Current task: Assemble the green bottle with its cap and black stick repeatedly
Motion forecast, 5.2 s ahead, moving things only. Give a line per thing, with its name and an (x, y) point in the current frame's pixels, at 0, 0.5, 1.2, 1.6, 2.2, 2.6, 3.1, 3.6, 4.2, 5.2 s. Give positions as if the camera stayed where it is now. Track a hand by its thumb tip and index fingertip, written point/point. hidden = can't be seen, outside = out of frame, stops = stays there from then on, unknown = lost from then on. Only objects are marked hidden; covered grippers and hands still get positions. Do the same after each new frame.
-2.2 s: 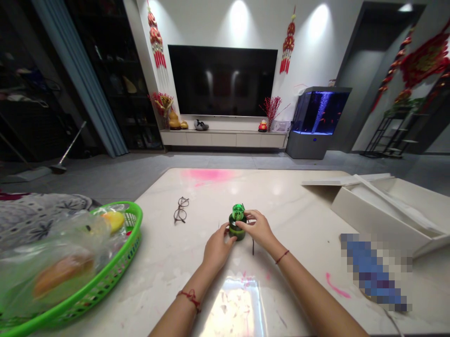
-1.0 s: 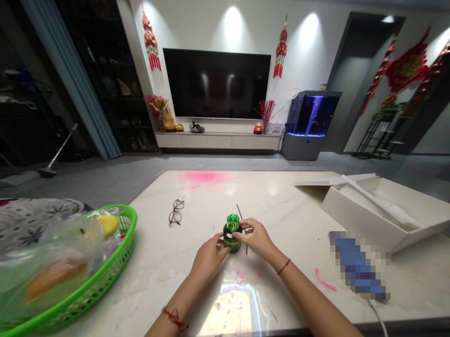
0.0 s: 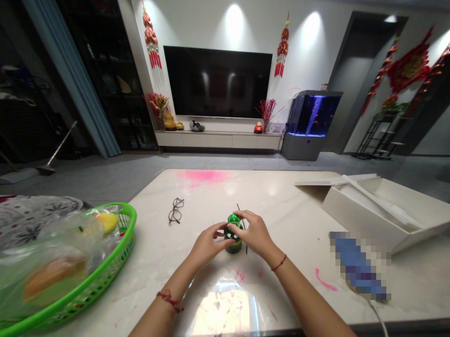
right hand: (231, 226)/(231, 215) (233, 228)/(230, 214) (234, 230)/(238, 209) (236, 230)/(239, 210) (230, 227)/(234, 213) (231, 227)/(234, 215) (227, 221)/(243, 219) (232, 223)/(241, 221) (238, 227)/(236, 221) (231, 224)/(238, 221)

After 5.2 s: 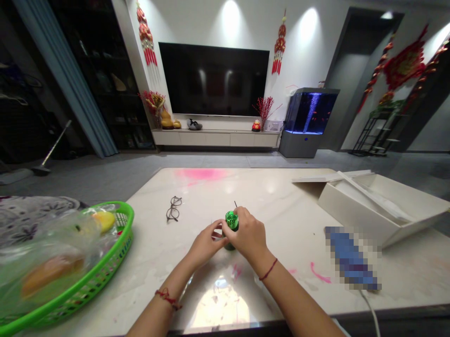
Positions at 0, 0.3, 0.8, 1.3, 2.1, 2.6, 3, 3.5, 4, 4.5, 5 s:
right hand: (227, 221)/(234, 218) (225, 219)/(240, 214) (228, 221)/(239, 221) (230, 223)/(238, 221) (228, 224)/(241, 218) (228, 224)/(239, 223) (230, 226)/(239, 223) (226, 225)/(241, 222) (231, 226)/(239, 224) (228, 231)/(235, 222) (226, 225)/(235, 216)

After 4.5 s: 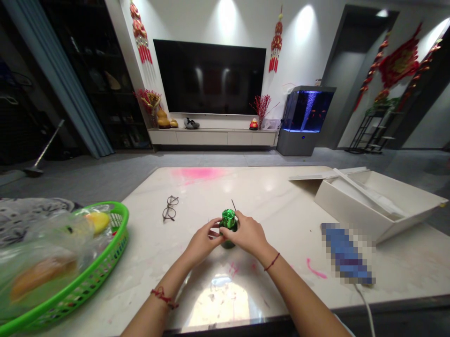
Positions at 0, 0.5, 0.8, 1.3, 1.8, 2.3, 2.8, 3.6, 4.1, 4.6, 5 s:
shiny green bottle cap: (229, 218) (229, 217) (228, 216) (230, 215) (236, 214) (238, 216) (239, 216) (248, 226) (254, 234) stops
left hand: (227, 236)/(224, 220) (228, 238)/(224, 220) (228, 237)/(224, 220) (228, 237)/(224, 220) (228, 237)/(223, 220) (228, 237)/(224, 220) (229, 236)/(224, 220) (229, 236)/(224, 220) (227, 236)/(220, 214) (247, 246)/(247, 229) (251, 251)/(251, 232)
right hand: (224, 230)/(231, 221) (222, 224)/(231, 215) (223, 223)/(229, 214) (225, 220)/(231, 212) (230, 219)/(236, 212) (233, 221)/(239, 215) (235, 222)/(241, 216) (244, 232)/(250, 226) (250, 241)/(255, 235) (251, 234)/(254, 232) (249, 236)/(252, 234)

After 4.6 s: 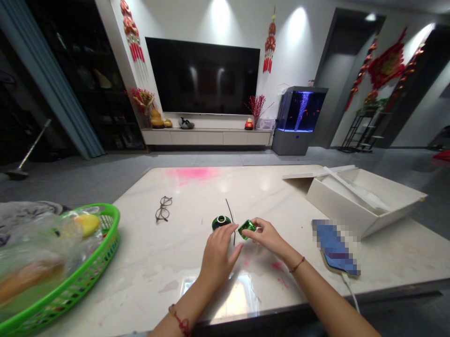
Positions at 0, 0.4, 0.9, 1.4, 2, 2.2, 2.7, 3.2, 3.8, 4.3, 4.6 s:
shiny green bottle cap: (247, 228) (247, 231) (243, 235) (243, 242) (240, 239) (240, 239) (243, 239) (244, 236) (245, 230) (241, 233) (243, 235)
left hand: (240, 244)/(240, 227) (243, 248)/(243, 230) (240, 248)/(242, 230) (242, 252)/(245, 235) (240, 249)/(242, 230) (239, 249)/(241, 230) (241, 249)/(243, 228) (241, 249)/(244, 228) (240, 246)/(241, 227) (237, 242)/(237, 226) (239, 243)/(239, 229)
right hand: (243, 232)/(247, 230) (241, 234)/(245, 232) (240, 237)/(241, 235) (246, 232)/(247, 228) (243, 245)/(243, 238) (242, 245)/(242, 238) (242, 248)/(241, 242) (243, 241)/(242, 239) (247, 232)/(247, 228) (245, 240)/(242, 228) (247, 243)/(243, 231)

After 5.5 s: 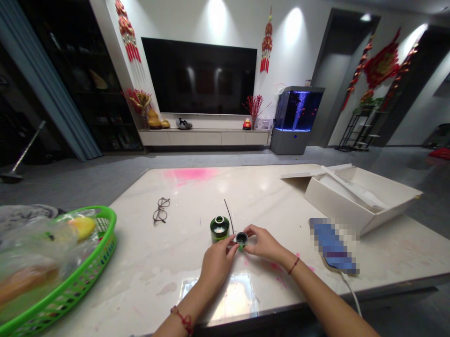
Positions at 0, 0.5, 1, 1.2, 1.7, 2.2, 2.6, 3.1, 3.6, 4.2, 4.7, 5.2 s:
short white stick: hidden hidden hidden hidden hidden hidden (235, 220) (240, 215) (234, 203) (224, 211) stops
left hand: (237, 245)/(238, 235) (236, 247)/(238, 239) (230, 239)/(231, 244) (221, 230)/(217, 238) (220, 232)/(213, 217) (221, 234)/(216, 219) (221, 235)/(216, 219) (221, 233)/(216, 218) (218, 223)/(215, 212) (218, 225)/(219, 221) stops
right hand: (245, 249)/(242, 238) (244, 250)/(240, 240) (246, 239)/(243, 232) (246, 224)/(246, 223) (239, 220)/(238, 222) (234, 227)/(236, 221) (242, 225)/(241, 224) (248, 214)/(247, 214) (246, 195)/(246, 196) (231, 203)/(230, 203) (224, 208)/(223, 209) (223, 206)/(222, 209)

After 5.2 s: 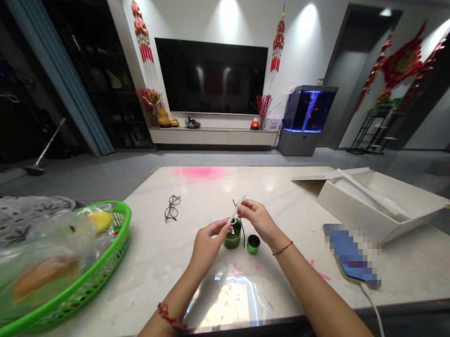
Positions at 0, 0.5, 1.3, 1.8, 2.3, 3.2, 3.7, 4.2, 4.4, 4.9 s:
short white stick: (237, 208) (239, 205) (232, 211) (233, 214) (231, 220) stops
left hand: (231, 225)/(231, 221) (220, 221)/(221, 217) (221, 223)/(222, 220) stops
right hand: (238, 206)/(236, 208) (240, 201)/(240, 202) (233, 214)/(235, 199) (234, 210)/(232, 209) (232, 217)/(231, 217) (244, 218)/(245, 218) (245, 233)/(247, 231) (246, 235)/(248, 231) stops

